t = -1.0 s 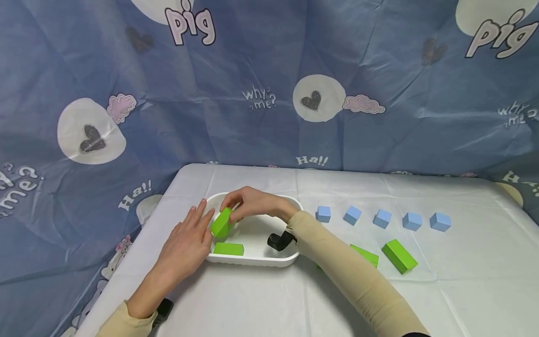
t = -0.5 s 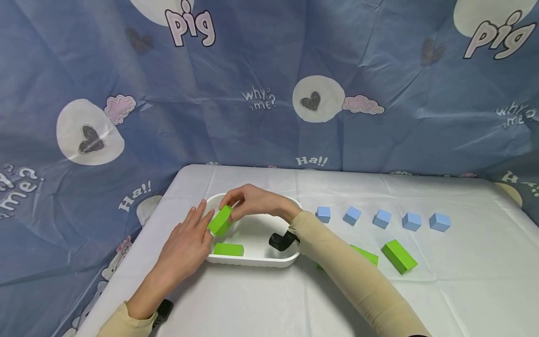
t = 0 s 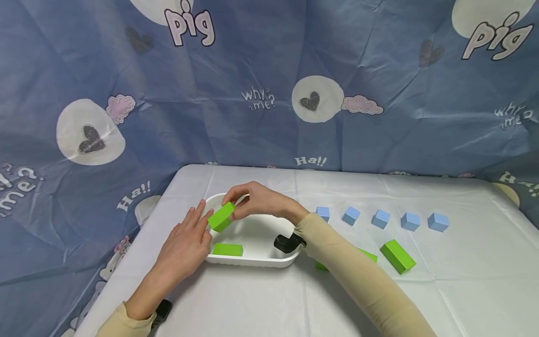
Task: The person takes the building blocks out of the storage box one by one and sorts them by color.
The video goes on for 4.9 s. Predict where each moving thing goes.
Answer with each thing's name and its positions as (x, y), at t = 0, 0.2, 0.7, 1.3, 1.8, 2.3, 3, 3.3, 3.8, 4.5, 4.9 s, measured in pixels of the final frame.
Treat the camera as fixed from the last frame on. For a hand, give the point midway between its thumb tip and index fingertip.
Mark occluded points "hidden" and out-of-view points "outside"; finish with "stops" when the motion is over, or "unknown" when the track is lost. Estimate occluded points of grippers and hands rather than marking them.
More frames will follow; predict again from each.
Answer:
green rectangular block: (221, 217) (223, 215) (231, 219) (246, 222) (262, 219) (281, 209) (307, 202) (327, 199) (357, 200) (388, 209) (406, 217)
right hand: (223, 213) (224, 212) (232, 214) (249, 217) (265, 218) (282, 209) (308, 203) (328, 202) (358, 202) (390, 212) (406, 220)

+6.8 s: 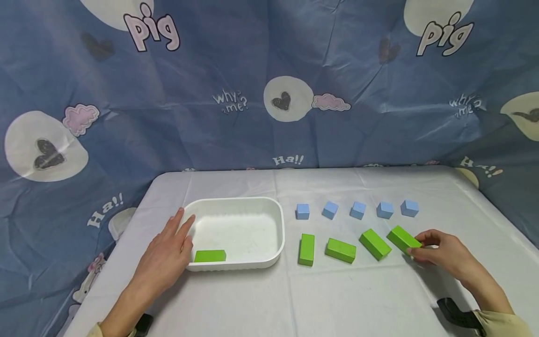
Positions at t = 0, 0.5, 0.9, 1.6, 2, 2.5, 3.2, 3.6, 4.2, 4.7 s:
right hand: (406, 245) (411, 244) (412, 238) (393, 225) (373, 218) (344, 208) (307, 200) (282, 201) (241, 202) (218, 229)

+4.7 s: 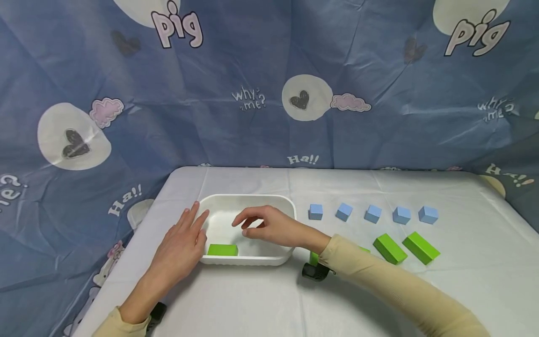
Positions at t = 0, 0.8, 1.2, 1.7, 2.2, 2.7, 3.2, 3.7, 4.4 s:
green rectangular block: (222, 250) (222, 250) (225, 252) (227, 251) (228, 244) (231, 231) (232, 223) (239, 216) (270, 205)
right hand: (232, 230) (220, 246) (221, 250) (222, 251) (223, 244) (224, 232) (226, 221) (233, 216) (264, 205)

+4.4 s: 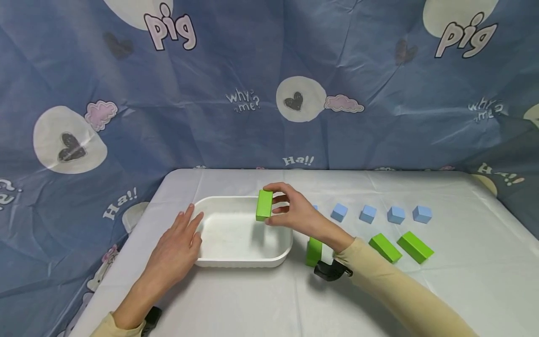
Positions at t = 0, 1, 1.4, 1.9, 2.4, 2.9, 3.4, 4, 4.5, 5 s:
green rectangular block: (264, 205) (317, 194) (346, 193) (375, 194) (403, 202) (428, 212) (446, 222) (444, 241) (443, 242) hidden
right hand: (259, 206) (313, 195) (341, 194) (370, 194) (398, 202) (424, 209) (440, 217) (438, 237) (436, 238) unknown

